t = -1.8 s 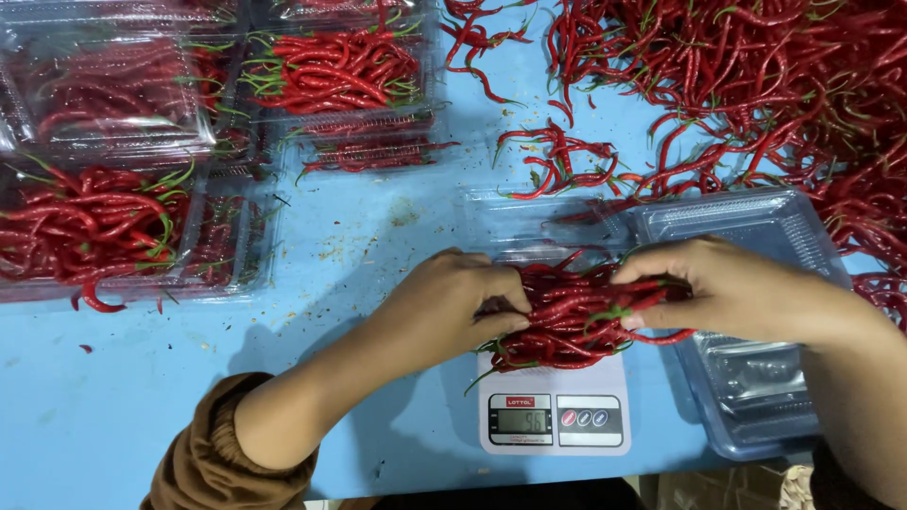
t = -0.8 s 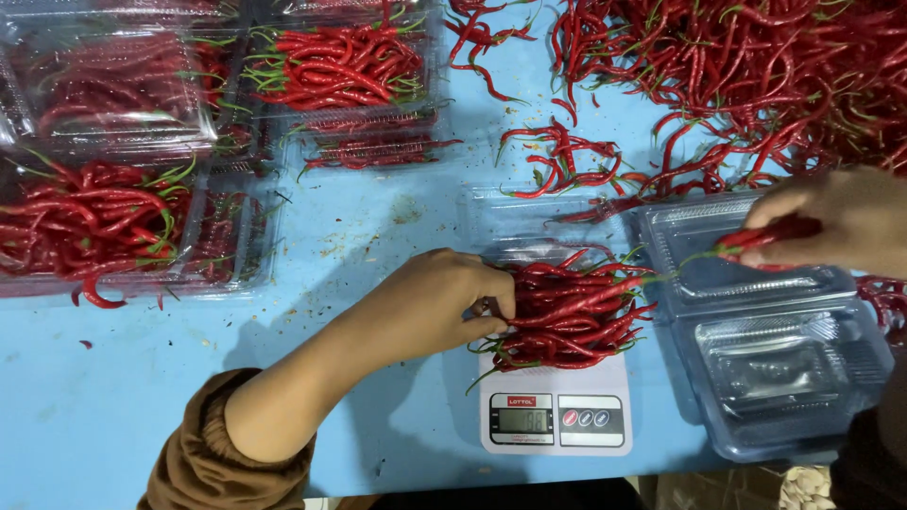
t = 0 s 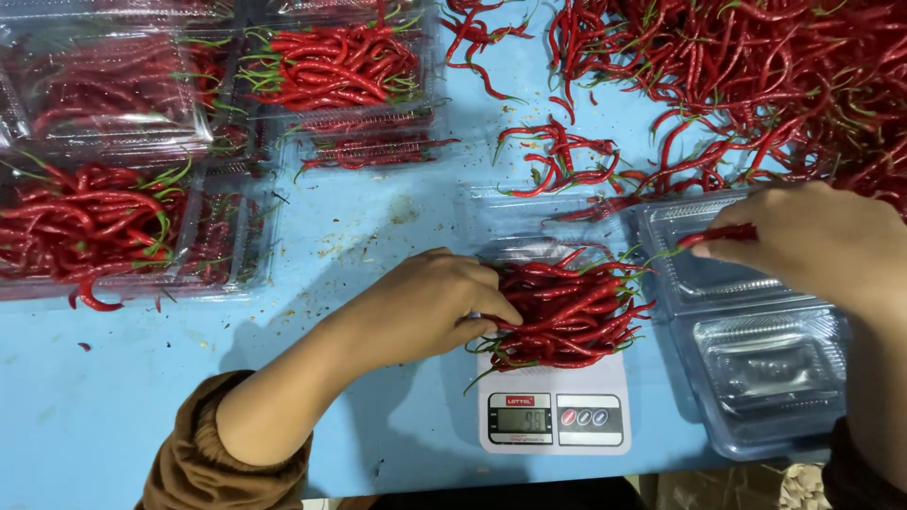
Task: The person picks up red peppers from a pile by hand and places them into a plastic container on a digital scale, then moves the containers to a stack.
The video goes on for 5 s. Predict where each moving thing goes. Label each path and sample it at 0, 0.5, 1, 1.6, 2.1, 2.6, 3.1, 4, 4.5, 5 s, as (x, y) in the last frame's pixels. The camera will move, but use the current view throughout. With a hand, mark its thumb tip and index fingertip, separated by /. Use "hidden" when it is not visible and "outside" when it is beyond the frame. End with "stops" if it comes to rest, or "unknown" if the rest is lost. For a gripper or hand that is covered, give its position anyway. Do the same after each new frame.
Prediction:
handful of red chili peppers: (720, 237) (681, 239) (669, 234) (576, 286) (569, 275) (662, 269) (578, 274) (621, 270) (596, 313) (591, 315)
left hand: (495, 329)/(520, 322) (495, 335)/(530, 321) (507, 331)/(522, 322) (531, 300)/(563, 268) (505, 282)/(515, 275) (508, 293)/(524, 286) (529, 309)/(545, 245) (554, 337)/(568, 324) (508, 265)/(517, 278) (553, 343)/(564, 337)
right hand: (690, 244)/(710, 240) (669, 245)/(667, 225) (670, 241)/(658, 225) (576, 295)/(568, 288) (591, 306)/(574, 269) (647, 301)/(629, 270) (584, 282)/(566, 276) (642, 281)/(624, 269) (632, 327)/(637, 320) (637, 366)/(643, 367)

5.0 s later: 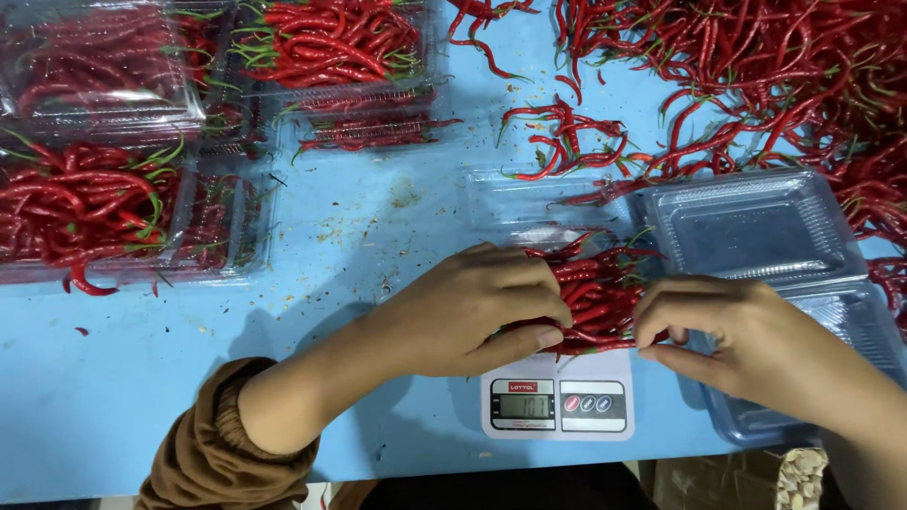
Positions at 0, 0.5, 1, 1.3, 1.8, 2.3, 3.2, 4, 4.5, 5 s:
bunch of curly red chili peppers: (568, 137) (568, 137) (568, 137) (568, 137) (566, 115) (590, 102) (602, 284) (625, 237) (642, 225) (605, 245)
left hand: (556, 332)/(567, 326) (555, 324)/(564, 319) (503, 222)/(521, 225) (483, 205)/(505, 203) (476, 204)/(503, 212) (468, 225)/(493, 217) (556, 301)/(551, 238) (548, 319)/(558, 311) (543, 289)/(556, 283) (577, 332)/(593, 303)
right hand: (641, 355)/(647, 357) (612, 352)/(596, 343) (640, 194)/(627, 176) (561, 156)/(559, 102) (561, 141)/(561, 124) (586, 94)/(593, 91) (571, 240)/(580, 237) (608, 201)/(613, 202) (624, 201)/(653, 191) (613, 246)/(629, 246)

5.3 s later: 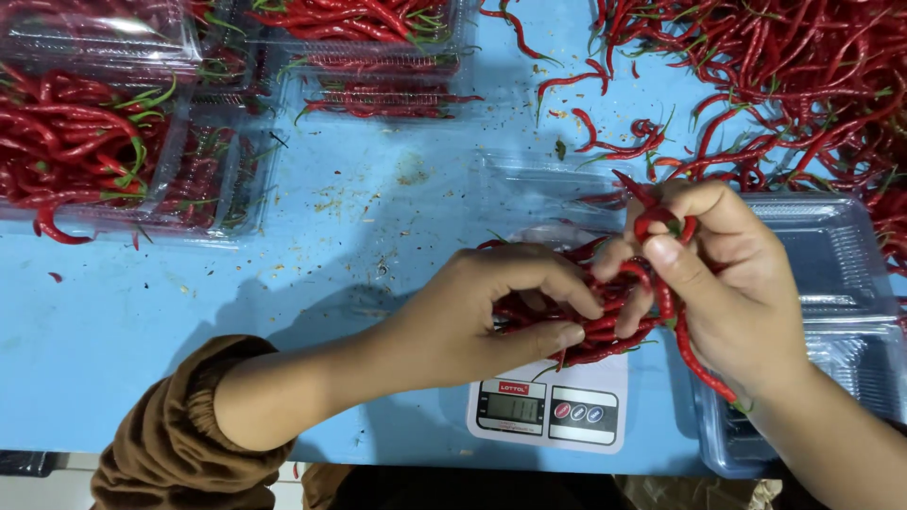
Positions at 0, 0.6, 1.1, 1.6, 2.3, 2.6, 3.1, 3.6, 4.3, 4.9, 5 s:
bunch of curly red chili peppers: (666, 262) (700, 247) (650, 294) (644, 294) (666, 286) (681, 287) (707, 233) (716, 193) hidden hidden hidden
left hand: (581, 333)/(597, 317) (552, 289)/(583, 282) (571, 311)/(562, 269) (566, 321)/(597, 311) (561, 318)/(580, 317) (557, 310)/(575, 307) (557, 299)/(576, 289) (541, 264)/(562, 253) (485, 201)/(462, 175) (510, 217)/(505, 113) (517, 233)/(545, 168)
right hand: (657, 242)/(667, 240) (690, 199)/(690, 197) (613, 296)/(617, 286) (602, 305)/(601, 290) (628, 287)/(599, 277) (652, 256)/(619, 249) (713, 193)/(694, 157) (765, 211)/(789, 104) (733, 159)/(749, 104) (702, 181)/(719, 118) (724, 205)/(730, 181)

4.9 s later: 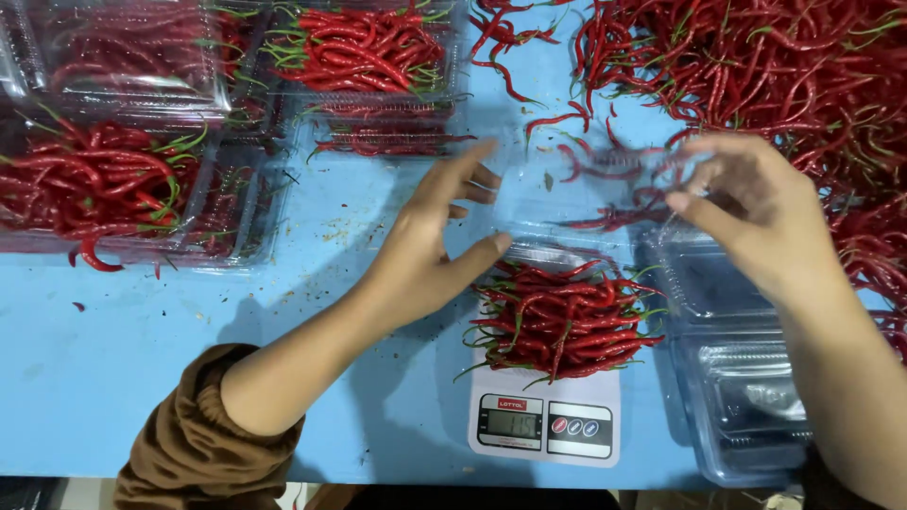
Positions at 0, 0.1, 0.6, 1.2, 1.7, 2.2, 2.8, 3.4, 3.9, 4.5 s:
clear plastic clamshell container: (564, 303) (565, 302) (570, 313) (566, 322) (541, 320) (388, 235) (347, 224) (362, 219) stops
left hand: (502, 239)/(494, 149) (508, 252)/(529, 195) (515, 410)/(561, 343) (486, 315)/(453, 248) (445, 335)/(446, 279) (309, 263)/(297, 230) (315, 277)/(280, 213) (304, 308)/(264, 240) (313, 311)/(240, 241) (424, 379)/(404, 308)
right hand: (672, 205)/(681, 150) (691, 225)/(695, 204) (629, 408)/(627, 360) (644, 360)/(675, 297) (633, 324)/(617, 287) (454, 229)/(466, 205) (407, 229)/(433, 216) (413, 220)/(450, 211) (444, 179)/(468, 188) (580, 338)/(550, 276)

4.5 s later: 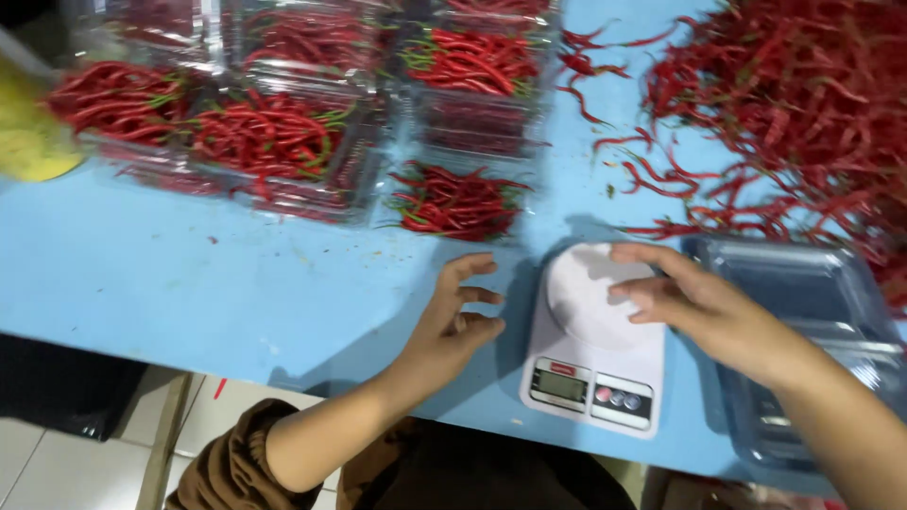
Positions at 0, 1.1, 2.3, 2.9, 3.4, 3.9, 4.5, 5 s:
clear plastic clamshell container: (808, 340) (829, 341) (852, 353) (776, 340) (641, 265) (599, 266) stops
left hand: (497, 325)/(489, 263) (764, 456)/(754, 438) (818, 409)/(870, 412) (681, 410)/(683, 406) (558, 335)/(564, 330) (549, 318)/(563, 302) (634, 241)/(654, 210) (612, 221)/(629, 196)
right hand: (637, 309)/(614, 256) (800, 461)/(867, 486) (845, 482)/(842, 467) (882, 444)/(844, 387) (717, 346)/(738, 265) (676, 318)/(675, 266) (727, 209)/(768, 153) (753, 138)/(841, 92)

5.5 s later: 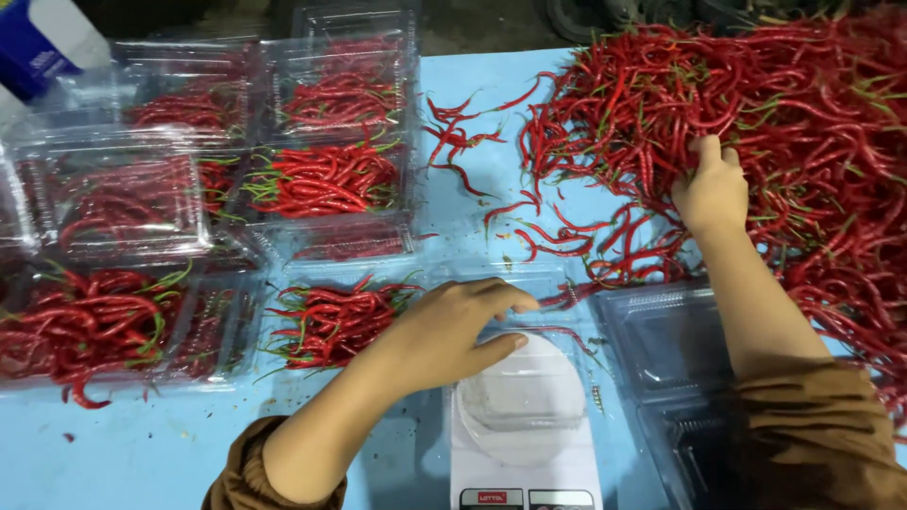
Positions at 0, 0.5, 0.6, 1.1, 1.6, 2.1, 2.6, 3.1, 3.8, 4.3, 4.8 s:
bunch of long red chili peppers: (706, 149) (739, 154) (748, 151) (641, 148) (559, 204) (583, 180) (571, 271) (532, 352) (521, 387) (504, 392) (504, 392)
left hand: (519, 341)/(534, 310) (511, 333)/(527, 310) (512, 331)/(525, 307) (494, 312)/(502, 287) (503, 343)/(511, 311) (507, 325)/(516, 292) (510, 323)/(505, 249) (475, 368)/(477, 368) (467, 334)/(478, 305) (467, 350)/(480, 310) (452, 363)/(464, 319)
right hand: (682, 183)/(695, 151) (744, 165)/(751, 150) (749, 163)/(759, 144) (643, 157)/(653, 132) (580, 211)/(574, 188) (601, 177)/(608, 169) (614, 258)/(622, 241) (587, 328)/(589, 320) (572, 359)/(570, 353) (569, 262)/(560, 224) (551, 234)/(549, 211)

